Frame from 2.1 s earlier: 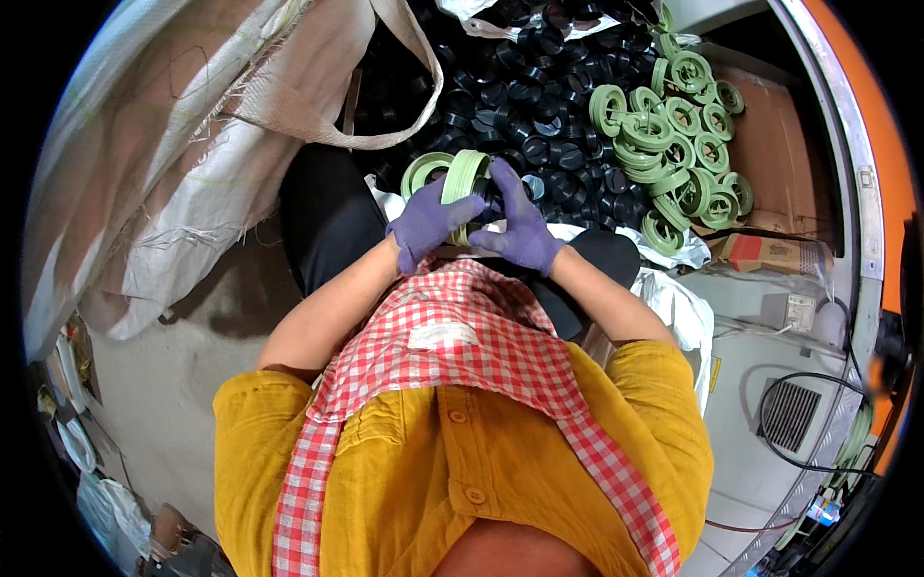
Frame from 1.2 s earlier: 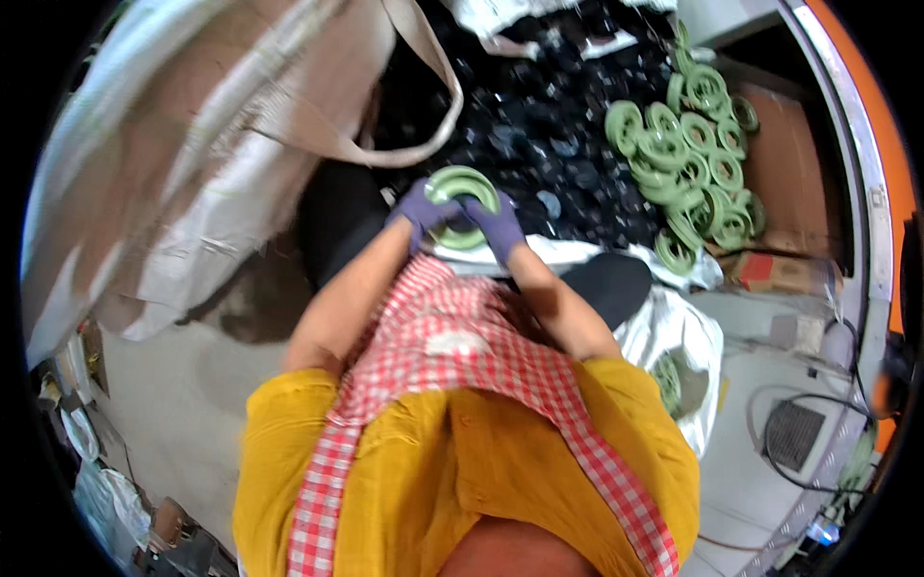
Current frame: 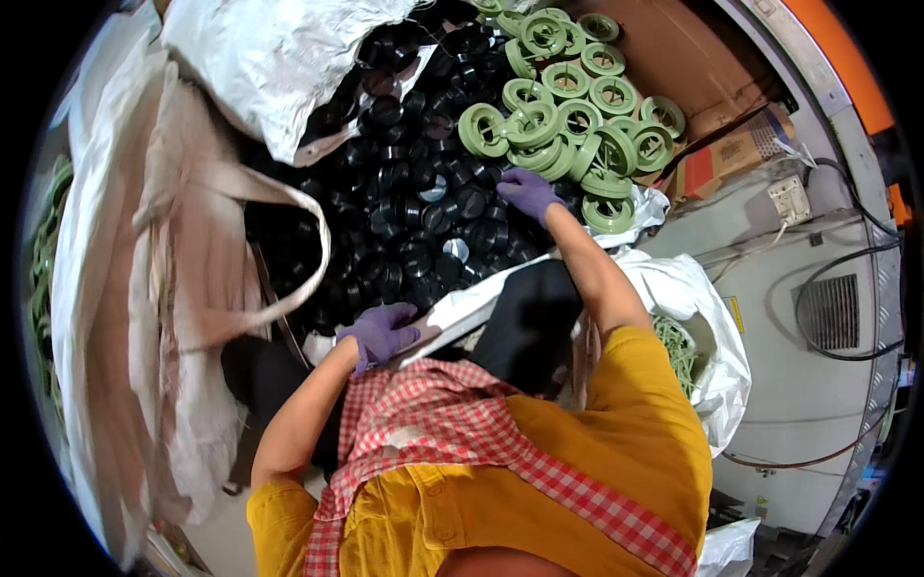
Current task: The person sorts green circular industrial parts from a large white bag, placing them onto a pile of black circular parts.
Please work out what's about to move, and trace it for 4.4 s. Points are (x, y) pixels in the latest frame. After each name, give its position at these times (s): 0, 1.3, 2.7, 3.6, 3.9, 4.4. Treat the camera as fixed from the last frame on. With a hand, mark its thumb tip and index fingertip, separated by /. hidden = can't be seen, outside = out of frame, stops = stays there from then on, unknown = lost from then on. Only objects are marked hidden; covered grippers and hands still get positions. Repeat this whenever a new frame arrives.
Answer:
green plastic ring: (485, 130) (406, 219) (387, 190) (386, 201) (372, 231) (352, 245)
green plastic ring: (531, 124) (531, 124) (531, 124) (531, 124) (520, 139) (428, 158)
left hand: (418, 333)/(412, 308) (390, 207)/(405, 207) (373, 197)/(377, 177) (373, 200)/(385, 190) (360, 220)/(346, 189) (385, 214)/(385, 193)
right hand: (497, 189)/(503, 177) (387, 236)/(407, 194) (408, 185)/(419, 160) (398, 189)/(391, 178) (500, 163)/(493, 143) (438, 167)/(440, 145)

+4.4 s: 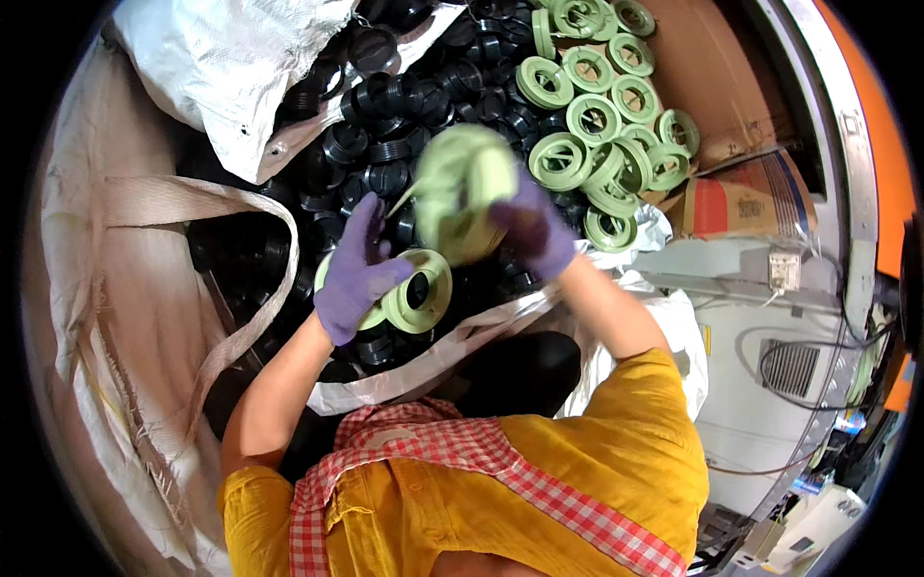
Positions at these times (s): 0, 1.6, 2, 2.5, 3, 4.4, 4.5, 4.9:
green plastic ring: (465, 190) (519, 222) (427, 282) (416, 216) (433, 205) (433, 205) (433, 205) hidden
green plastic ring: hidden (611, 183) (611, 183) (616, 168) (477, 183) (391, 220) (389, 221) hidden
green plastic ring: hidden hidden hidden hidden (625, 179) (590, 173) (586, 172) (416, 220)
left hand: (395, 255)/(384, 210) (401, 255)/(352, 232) (396, 240)/(404, 222) (390, 246)/(360, 198) (414, 267)/(401, 202) (387, 240)/(370, 198) (392, 244)/(378, 204) (377, 223)/(400, 209)
right hand: (479, 208)/(469, 158) (535, 224)/(531, 176) (425, 290)/(416, 238) (556, 178)/(556, 149) (503, 231)/(498, 213) (587, 189)/(595, 178) (583, 193)/(589, 177) (500, 227)/(490, 178)

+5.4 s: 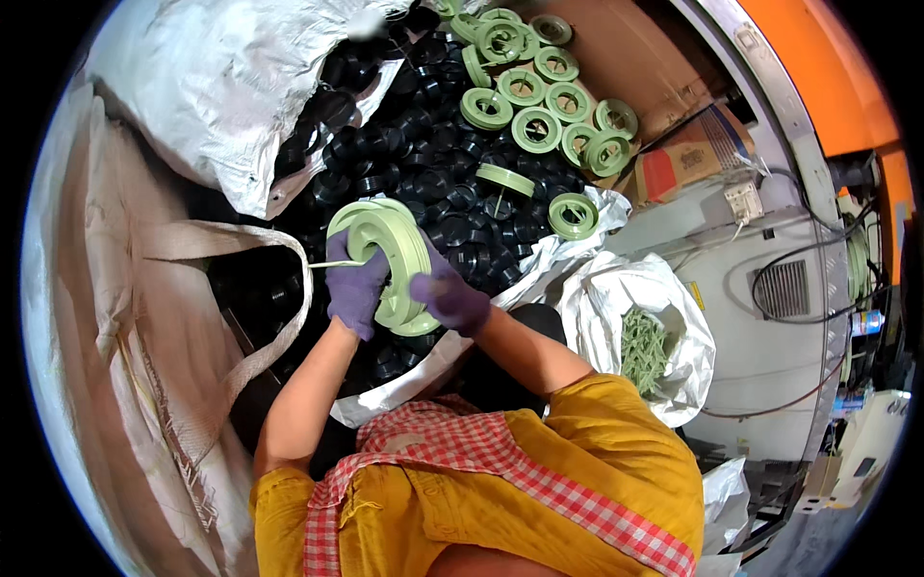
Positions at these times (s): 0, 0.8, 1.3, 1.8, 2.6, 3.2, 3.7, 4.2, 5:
green plastic ring: (390, 263) (360, 231) (368, 248) stops
left hand: (386, 247)/(365, 228) (347, 233)/(334, 216) (341, 231)/(314, 192) (367, 139)/(349, 95) (372, 141)/(349, 101) (358, 156)/(334, 115) (359, 154)/(342, 118) (359, 155)/(338, 124) (444, 179)/(413, 148)
right hand: (394, 283)/(387, 225) (678, 313)/(699, 309) (687, 264)/(688, 271) (485, 39)/(482, 26) (531, 147)/(515, 126) (478, 50)/(480, 29) (523, 119)/(533, 117) (518, 73)/(530, 45) (538, 231)/(520, 223)

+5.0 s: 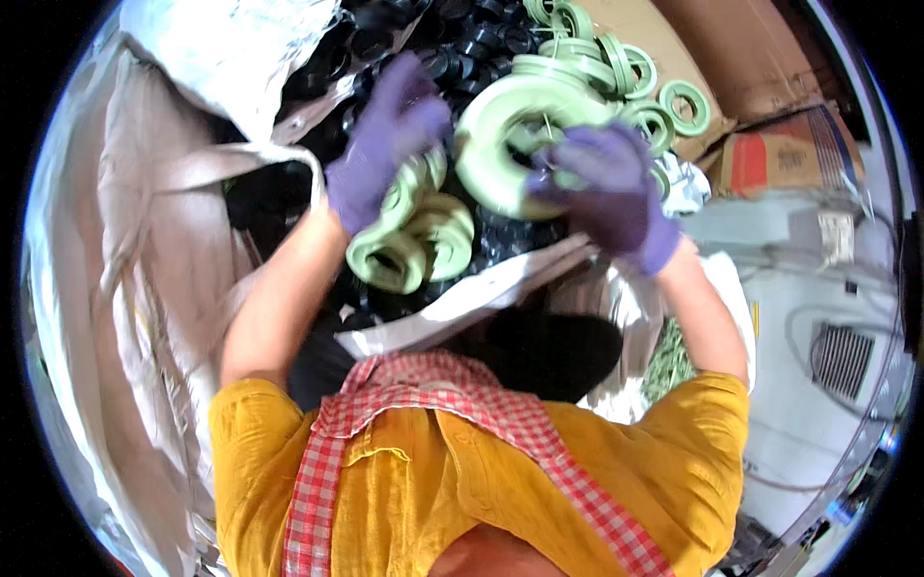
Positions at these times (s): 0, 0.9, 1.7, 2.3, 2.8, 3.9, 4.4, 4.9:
green plastic ring: (528, 147) (400, 277) (315, 244) stops
green plastic ring: hidden (559, 185) (514, 214) (453, 218) (437, 256) hidden (434, 225) (434, 225)
green plastic ring: hidden (574, 329) (574, 329) (574, 329) (570, 205) (447, 232) (341, 171) (336, 172)
green plastic ring: hidden hidden hidden (578, 180) (578, 180) (578, 180) (578, 153) (491, 248)
left hand: (450, 117)/(432, 77) (379, 234)/(407, 218) (488, 230)/(462, 169) (399, 203)/(426, 185) (452, 235)/(436, 192) (416, 198)/(442, 184) (352, 180)/(299, 155) (473, 249)/(479, 227)
right hand: (566, 201)/(539, 186) (450, 269)/(458, 234) (554, 253)/(552, 211) (485, 254)/(487, 215) (584, 175)/(584, 175) (475, 238)/(493, 189) (571, 182)/(585, 155) (508, 284)/(510, 242)

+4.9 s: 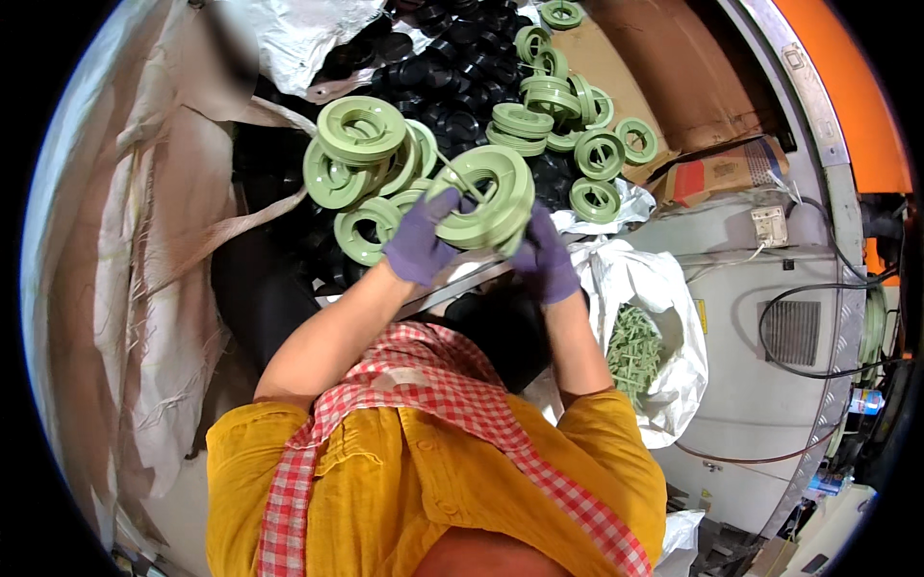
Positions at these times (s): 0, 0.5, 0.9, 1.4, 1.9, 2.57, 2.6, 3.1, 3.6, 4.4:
green plastic ring: (484, 196) (470, 191) (464, 171) (493, 198) stops
green plastic ring: (521, 120) (521, 120) (521, 120) (520, 118) (515, 118) (450, 150) (444, 149) (448, 228) (459, 187) hidden
green plastic ring: (515, 140) (515, 140) (515, 140) (515, 140) (515, 140) (515, 140) (515, 140) (515, 140) (515, 140) (444, 208)
left hand: (464, 205)/(468, 192) (458, 186)/(434, 166) (444, 163)/(439, 151) (450, 225)/(441, 197) (439, 244)/(434, 230) (431, 151)/(406, 128) (422, 148)/(405, 126) (427, 197)/(435, 192) (443, 180)/(415, 169) (417, 192)/(428, 176)
right hand: (490, 238)/(496, 201) (461, 227)/(462, 205) (560, 198)/(558, 180) (512, 146)/(518, 135) (539, 132)/(540, 119) (493, 192)/(484, 161) (491, 200)/(490, 161) (472, 240)/(460, 204) (542, 156)/(567, 132) (538, 252)/(560, 222)

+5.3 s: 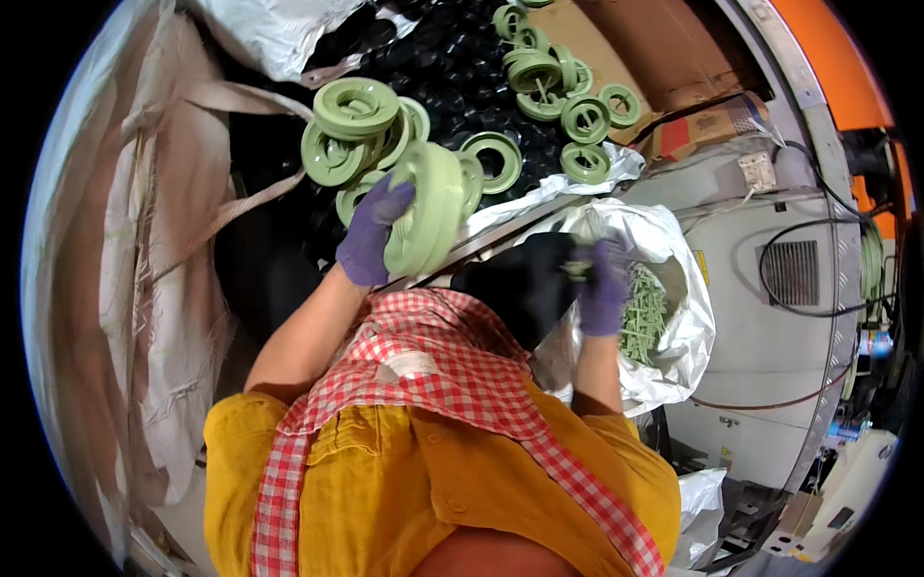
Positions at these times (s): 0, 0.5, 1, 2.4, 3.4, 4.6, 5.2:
green plastic ring: (424, 209) (453, 322) (295, 223) (326, 242) (318, 250) hidden hidden
green plastic ring: hidden hidden hidden (298, 200) (298, 200) (229, 243) (313, 213)
left hand: (422, 201)/(438, 185) (441, 343)/(459, 311) (308, 220)/(302, 213) (336, 262)/(321, 232) (336, 276)/(331, 256) (231, 260)/(231, 243) (297, 246)/(227, 222)
right hand: (602, 250)/(607, 232) (684, 255)/(696, 244) (358, 250)/(342, 237) (353, 230)/(341, 218) (354, 275)/(350, 229) (294, 164)/(282, 157) (337, 239)/(328, 205)

